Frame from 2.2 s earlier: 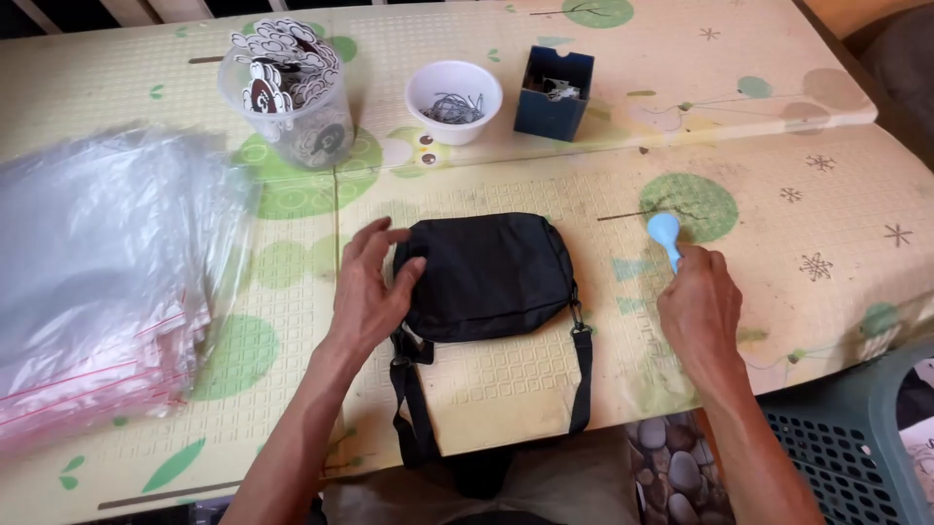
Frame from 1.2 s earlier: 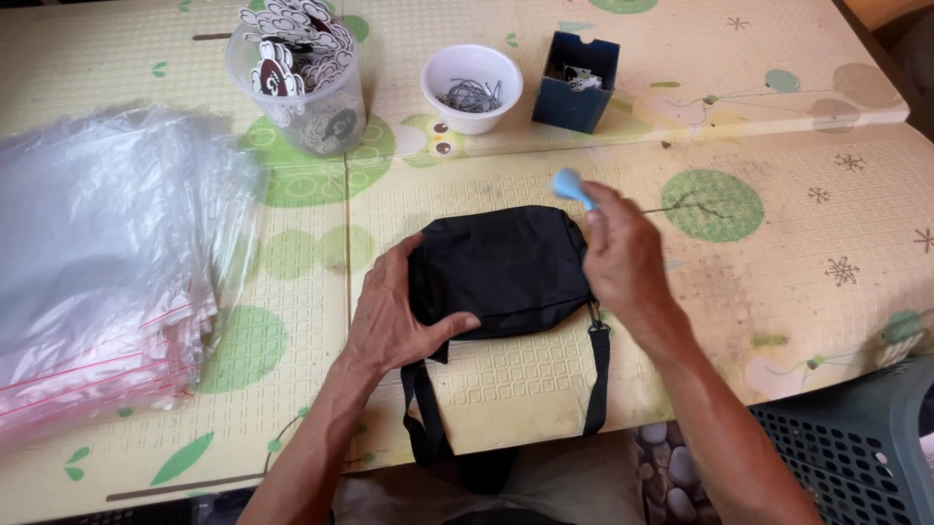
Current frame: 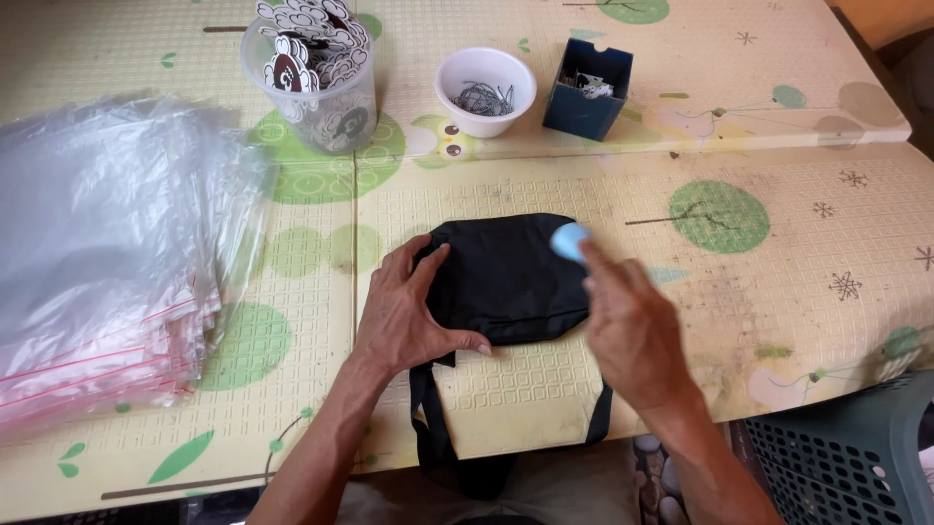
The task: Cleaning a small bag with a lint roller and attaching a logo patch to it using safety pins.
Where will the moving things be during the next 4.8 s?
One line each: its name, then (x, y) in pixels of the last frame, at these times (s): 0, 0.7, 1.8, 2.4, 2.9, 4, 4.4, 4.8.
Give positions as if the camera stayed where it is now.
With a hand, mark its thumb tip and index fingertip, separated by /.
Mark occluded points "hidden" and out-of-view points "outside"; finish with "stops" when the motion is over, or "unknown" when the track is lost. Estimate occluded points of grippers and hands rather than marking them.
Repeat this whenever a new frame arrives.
light blue cleaning brush: (576, 248) (598, 283) (463, 331) (453, 364) (430, 244) (476, 201) (432, 253) (444, 247)
left hand: (491, 353)/(448, 245) (532, 279)/(532, 247) (416, 173)/(477, 167) (354, 175)/(406, 161) (472, 331)/(460, 314) (445, 283)/(455, 254) (453, 304)/(457, 271) (457, 302)/(458, 255)
right hand: (592, 285)/(579, 245) (619, 308)/(591, 283) (480, 360)/(457, 325) (475, 373)/(452, 352) (452, 255)/(423, 237) (487, 216)/(479, 191) (454, 259)/(432, 243) (464, 252)/(441, 242)

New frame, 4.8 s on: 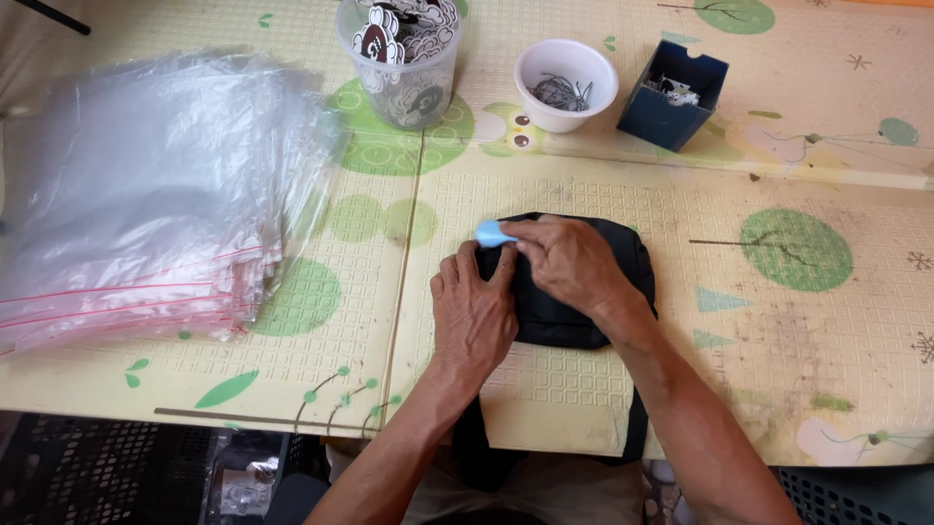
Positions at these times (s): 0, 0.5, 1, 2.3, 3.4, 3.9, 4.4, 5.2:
light blue cleaning brush: (499, 235) (691, 235) (699, 244) (627, 365) (569, 337) (500, 320) (598, 329) (565, 325)
left hand: (502, 291)/(511, 245) (518, 266)/(489, 223) (650, 231)/(631, 240) (636, 311)/(610, 282) (581, 261)/(554, 276) (586, 251)/(565, 266) (587, 273)/(554, 277) (557, 198)/(586, 244)
right hand: (518, 243)/(497, 230) (700, 260)/(704, 228) (714, 271)/(705, 242) (648, 405)/(634, 359) (579, 375)/(576, 327) (509, 347)/(502, 324) (601, 363)/(604, 316) (573, 357)/(574, 322)

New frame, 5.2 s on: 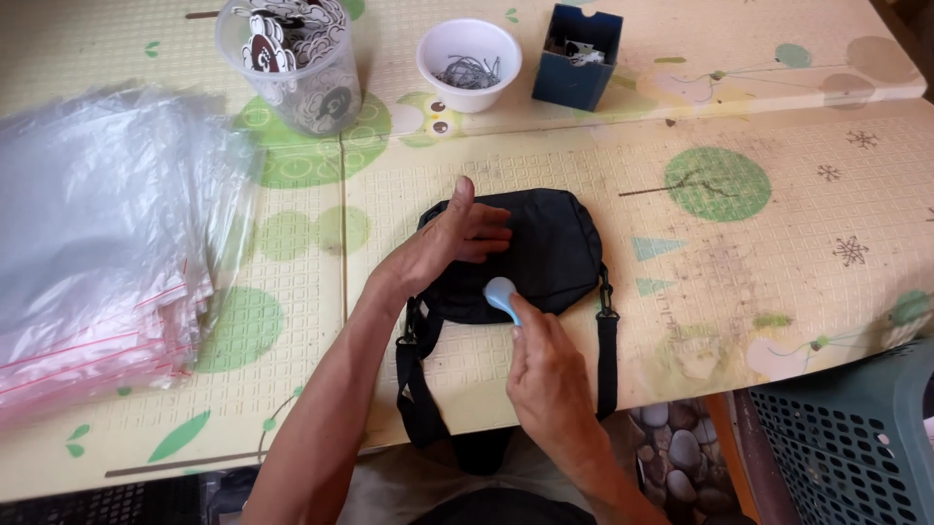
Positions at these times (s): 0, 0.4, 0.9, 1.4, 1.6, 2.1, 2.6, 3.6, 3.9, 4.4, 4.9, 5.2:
light blue cleaning brush: (505, 300) (497, 277) (437, 293) (426, 311) (417, 322) (430, 303) (420, 301) (436, 330) (434, 336) (438, 339) (434, 308) (568, 291)
left hand: (461, 178)/(512, 217) (433, 228)/(428, 210) (412, 336)/(394, 342) (412, 343)/(405, 350) (414, 345)/(392, 345) (387, 337)/(380, 338) (383, 330)/(374, 334) (428, 365)/(444, 345) (428, 366)/(438, 347) (431, 369)/(440, 346) (436, 370)/(436, 350) (401, 342)/(399, 332)
right hand: (518, 330)/(513, 296) (518, 304)/(500, 274) (464, 326)/(442, 287) (455, 333)/(432, 304) (449, 346)/(423, 312) (456, 331)/(435, 296) (451, 325)/(424, 294) (469, 351)/(439, 326) (462, 356)/(434, 328) (469, 357)/(440, 333) (462, 325)/(439, 296) (593, 325)/(580, 286)

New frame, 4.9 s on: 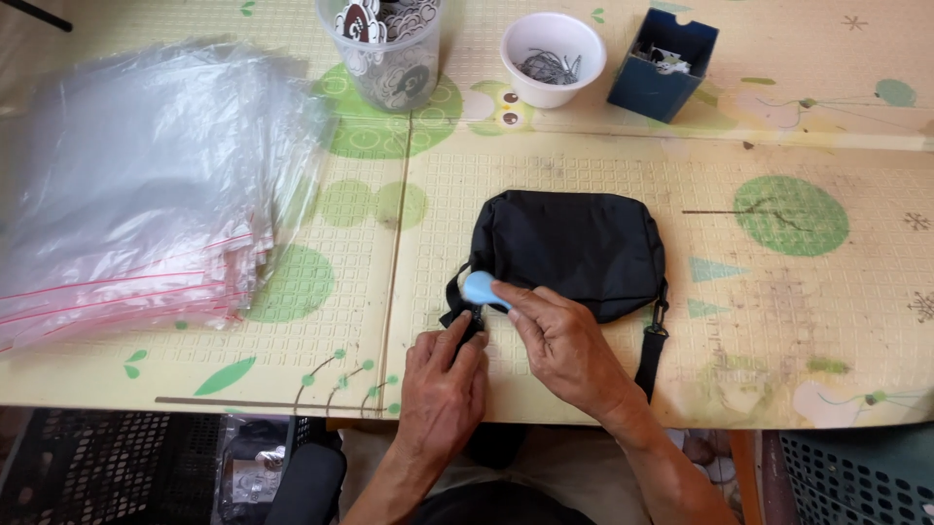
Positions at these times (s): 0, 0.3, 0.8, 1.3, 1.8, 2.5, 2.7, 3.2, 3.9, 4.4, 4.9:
light blue cleaning brush: (487, 292) (625, 298) (736, 318) (693, 289) (650, 297) (668, 291) (649, 301) (720, 314) (681, 313) (686, 338) (721, 290)
left hand: (477, 353)/(481, 333) (449, 319)/(450, 308) (653, 334)/(654, 334) (624, 289)/(631, 285) (617, 293)/(622, 290) (614, 290)/(619, 286) (615, 288)/(623, 290) (636, 326)/(649, 337) (659, 339)/(653, 348) (660, 339)/(651, 345) (695, 296)/(649, 272)
right hand: (513, 313)/(493, 281) (646, 336)/(638, 295) (748, 354)/(750, 317) (712, 323)/(702, 286) (671, 339)/(665, 300) (681, 333)/(685, 294) (665, 343)/(662, 304) (734, 357)/(734, 316) (700, 344)/(682, 316) (701, 367)/(682, 334) (731, 316)/(730, 294)

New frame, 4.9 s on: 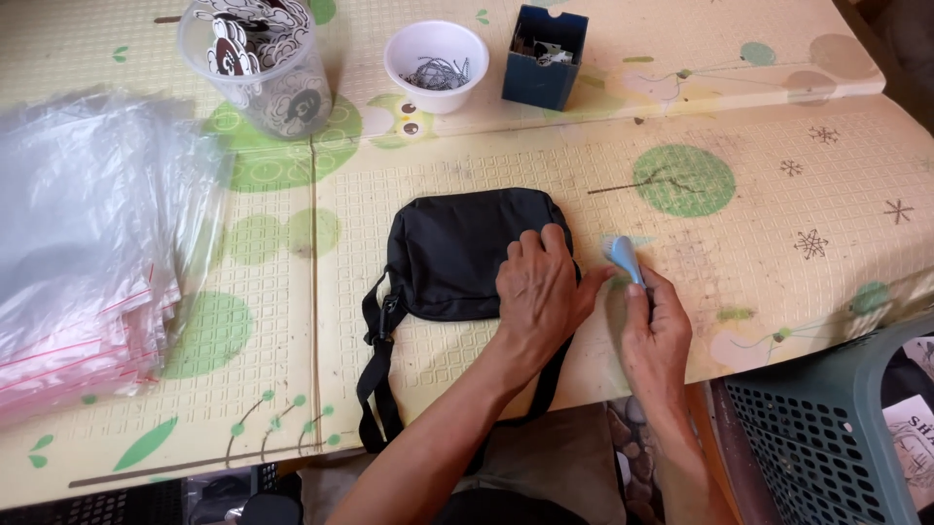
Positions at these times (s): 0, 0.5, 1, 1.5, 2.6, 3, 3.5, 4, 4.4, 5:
small black shoulder bag: (477, 254) (477, 254) (477, 254) (563, 202) (484, 251) stops
light blue cleaning brush: (626, 261) (564, 199) (616, 271) (692, 261) (436, 263) (440, 287) (476, 211) (544, 200) (561, 189) (550, 324)
left hand: (605, 270)/(558, 256) (578, 269)/(542, 249) (578, 270)/(545, 260) (494, 219)/(466, 194) (449, 294)/(403, 252) (450, 296)/(401, 251) (451, 295)/(401, 252) (454, 297)/(399, 254) stops
right hand: (638, 283)/(635, 263) (576, 217)/(570, 194) (643, 283)/(616, 260) (689, 266)/(677, 279) (466, 256)/(438, 245) (479, 279)/(445, 275) (498, 233)/(478, 214) (569, 220)/(553, 203) (586, 203)/(571, 183) (574, 302)/(548, 302)

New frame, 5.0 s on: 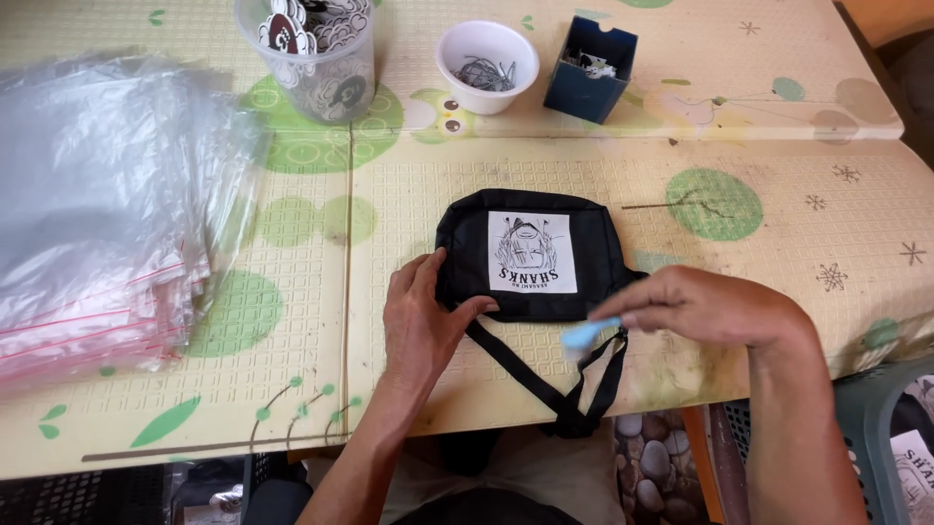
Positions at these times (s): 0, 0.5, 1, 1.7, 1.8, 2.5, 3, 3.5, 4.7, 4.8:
light blue cleaning brush: (590, 334) (529, 284) (535, 214) (483, 230) (481, 273) (605, 331) (486, 307) (591, 344) (490, 191) (479, 198)
left hand: (495, 302)/(440, 250) (494, 302)/(439, 249) (497, 316)/(437, 250) (499, 322)/(441, 248) (499, 328)/(441, 249) (478, 290)/(461, 297) (476, 263)/(468, 271) (480, 269)/(469, 280) (487, 237)/(496, 216) (486, 235)/(494, 221)
right hand: (618, 314)/(587, 312) (568, 283)/(540, 269) (559, 234)/(538, 209) (510, 242)/(486, 224) (508, 286)/(481, 270) (622, 381)/(618, 333) (508, 342)/(495, 320) (609, 376)/(599, 367) (514, 209)/(501, 195) (502, 212)/(489, 201)

